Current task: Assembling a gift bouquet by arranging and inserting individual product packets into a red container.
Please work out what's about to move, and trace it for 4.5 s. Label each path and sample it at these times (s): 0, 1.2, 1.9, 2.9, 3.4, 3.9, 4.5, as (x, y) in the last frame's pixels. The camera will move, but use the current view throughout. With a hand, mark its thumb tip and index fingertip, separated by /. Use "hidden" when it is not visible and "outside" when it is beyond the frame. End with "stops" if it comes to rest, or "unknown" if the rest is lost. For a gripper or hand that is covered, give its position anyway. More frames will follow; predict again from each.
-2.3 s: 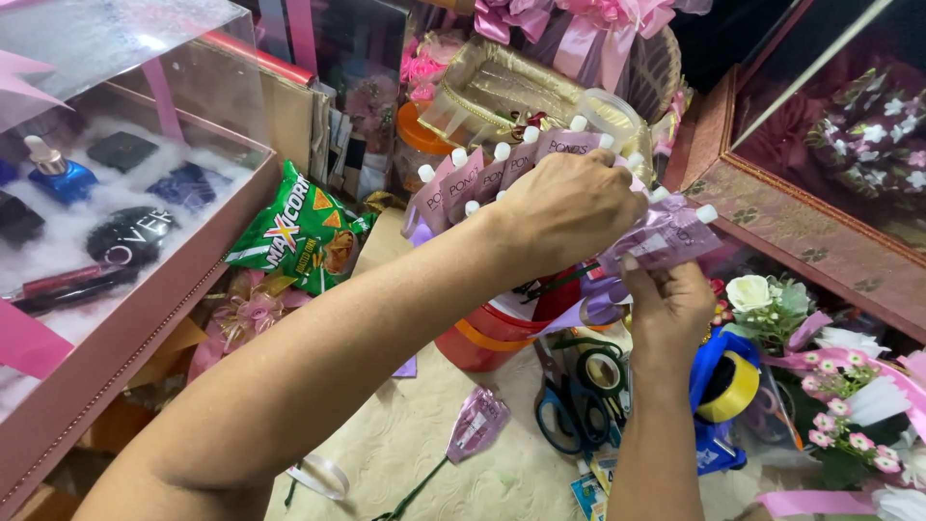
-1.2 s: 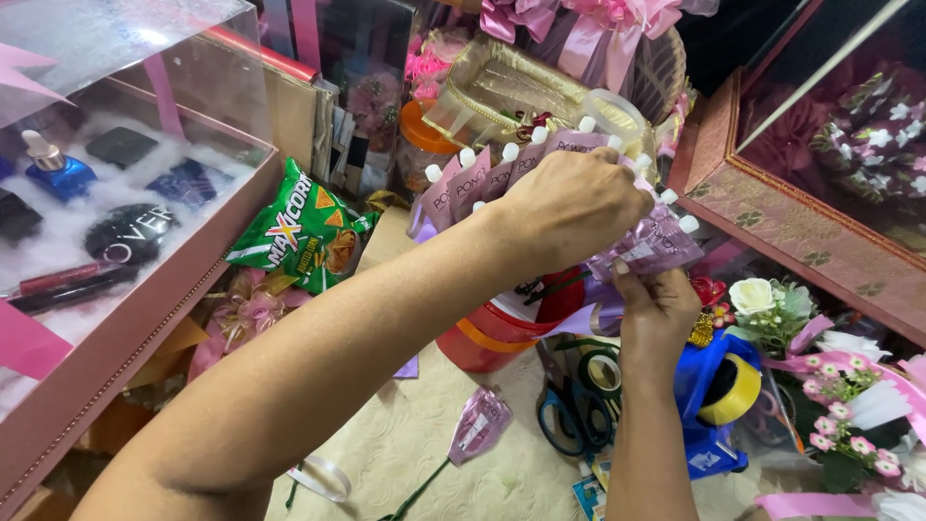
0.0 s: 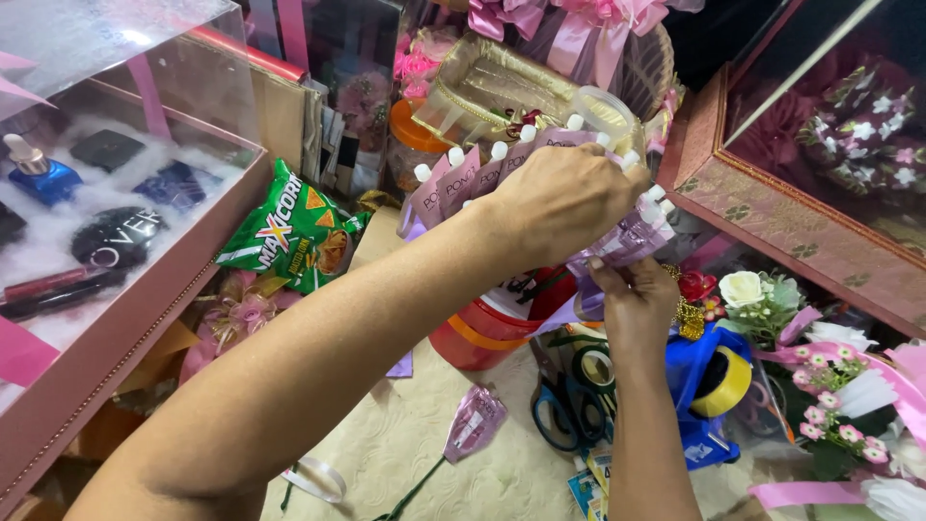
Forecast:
pink Pond's sachet on a green stem: (631, 237) (627, 241) (619, 248) (598, 242) stops
left hand: (610, 186)/(604, 198) (631, 210)/(608, 207) (616, 194)/(599, 212) (585, 212)/(601, 208) (584, 212)/(598, 208) (585, 196)/(585, 203) (621, 181)/(613, 166)
right hand: (588, 267)/(593, 255) (594, 269)/(601, 284) (571, 277)/(577, 297) (567, 279)/(573, 277) (559, 280)/(563, 288) (587, 279)/(596, 266) (622, 324)/(630, 295)

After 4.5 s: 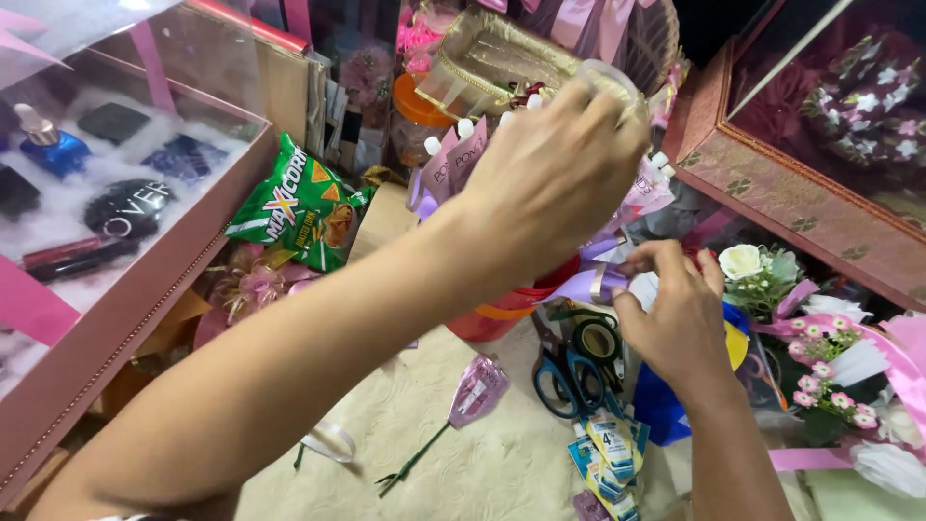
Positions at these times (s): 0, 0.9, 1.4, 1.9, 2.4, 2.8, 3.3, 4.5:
pink Pond's sachet on a green stem: (477, 389) (472, 388) (632, 352) (885, 321) (813, 223) (718, 217) (671, 226) (636, 238)
left hand: (624, 146)/(617, 132) (422, 418)/(409, 421) (562, 391)/(539, 392) (597, 310)/(576, 266) (602, 338)/(602, 275) (600, 322)/(605, 276) (601, 333)/(609, 284) (599, 330)/(608, 287)
right hand: (623, 292)/(632, 264) (666, 349)/(660, 337) (616, 388)/(599, 377) (831, 330)/(835, 322) (765, 235)/(759, 218) (688, 228)/(685, 222) (646, 237)/(650, 264) (610, 251)/(648, 288)

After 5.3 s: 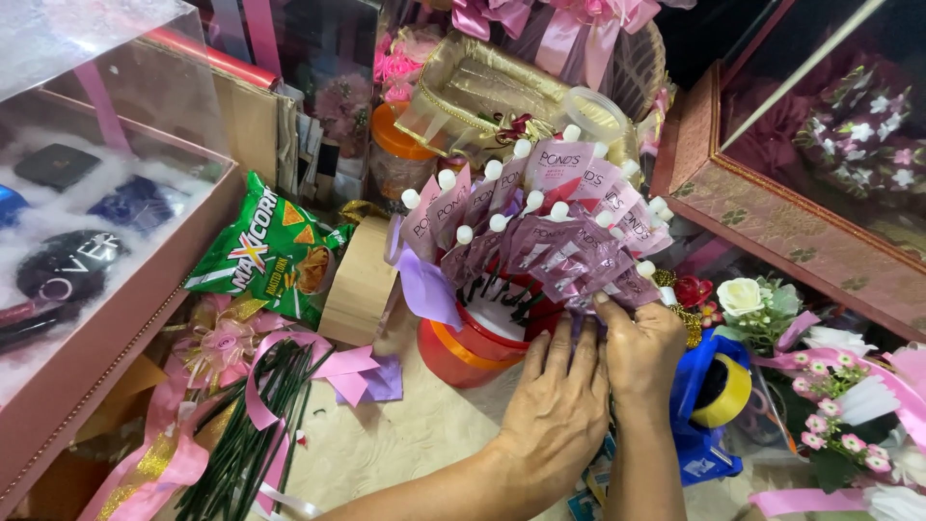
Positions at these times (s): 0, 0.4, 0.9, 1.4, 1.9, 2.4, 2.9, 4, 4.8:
pink Pond's sachet on a green stem: (625, 284) (624, 282) (623, 283) (626, 283) (625, 280) (629, 270) (621, 269) stops
left hand: (598, 385)/(603, 336) (599, 386)/(604, 337) (595, 386)/(599, 339) (591, 377)/(600, 331) (570, 346)/(578, 319) (569, 343)/(549, 325) (554, 326)/(528, 312) (540, 318)/(536, 307) (537, 307)/(536, 307)
right hand: (596, 297)/(622, 338) (595, 294)/(600, 322) (597, 295)/(614, 336) (596, 296)/(598, 294) (610, 299)/(607, 278) (608, 291)/(611, 280) (606, 288)/(604, 278) (597, 283)/(594, 277) (616, 280)/(612, 275)

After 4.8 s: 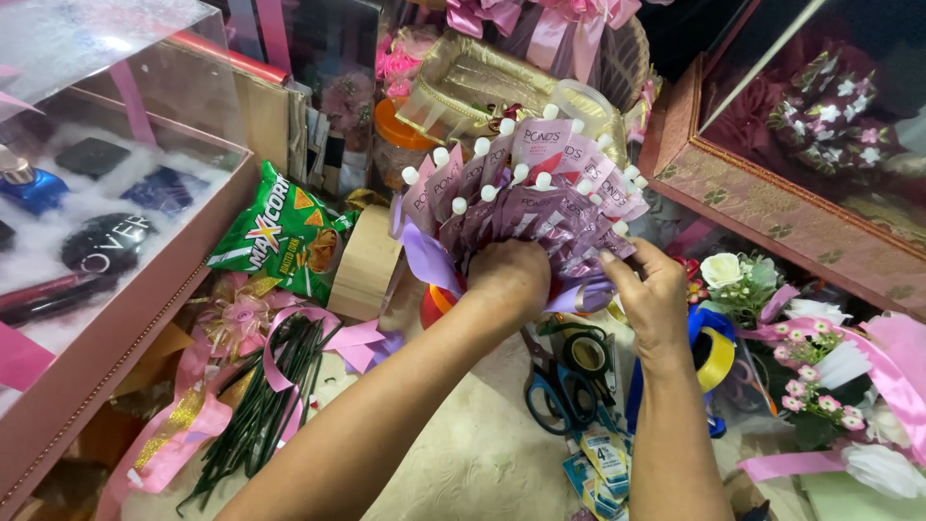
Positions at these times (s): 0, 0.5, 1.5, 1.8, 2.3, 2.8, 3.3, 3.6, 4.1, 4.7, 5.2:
small pink Pond's sachet: hidden hidden outside outside outside outside outside outside outside outside (536, 475)
bunch of blue and yellow sachets: (600, 469) (600, 469) (600, 469) (600, 472) (622, 459) (610, 492) (591, 478) (553, 508) (461, 511) stops
left hand: (529, 282)/(529, 284) (528, 286)/(517, 280) (474, 422)/(476, 402) (469, 436)/(481, 419) (466, 429)/(478, 417) (498, 478)/(502, 459) outside outside (478, 376)/(469, 395) (481, 445)/(497, 438) (514, 444)/(500, 438)
right hand: (598, 251)/(595, 247) (650, 264)/(645, 248) (648, 419)/(647, 381) (571, 506)/(612, 449) (613, 478)/(631, 440) outside/(636, 486) (580, 507)/(613, 473) outside/(570, 507) (515, 476)/(508, 428) (565, 411)/(557, 419) (540, 416)/(543, 390)

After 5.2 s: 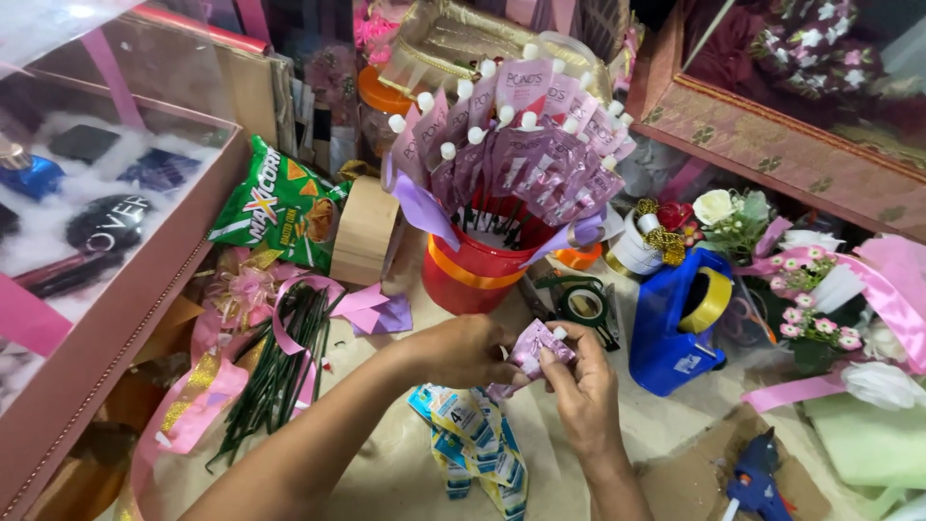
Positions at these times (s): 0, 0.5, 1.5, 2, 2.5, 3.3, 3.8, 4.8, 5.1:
small pink Pond's sachet: (532, 352) (525, 348) (435, 377) (399, 391) (442, 386) (460, 364) (491, 380) (474, 371) (473, 375)
bunch of blue and yellow sachets: (472, 441) (442, 402) (448, 438) stops
green floral wire stem: hidden hidden hidden (355, 268) (458, 341) (469, 337) stops
left hand: (521, 382)/(507, 379) (543, 480)/(526, 389) (296, 343)/(305, 349) (354, 300)/(353, 317) (478, 329)/(495, 339) (465, 327)/(488, 312) (465, 329)/(487, 313) (450, 318)/(472, 322) (453, 323)/(475, 322)
right hand: (544, 354)/(545, 331) (549, 351)/(551, 328) (495, 372)/(491, 344) (483, 377)/(473, 357) (488, 382)/(477, 389) (492, 369)/(471, 383) (507, 362)/(508, 378) (490, 367)/(492, 381) (495, 367)/(490, 372)

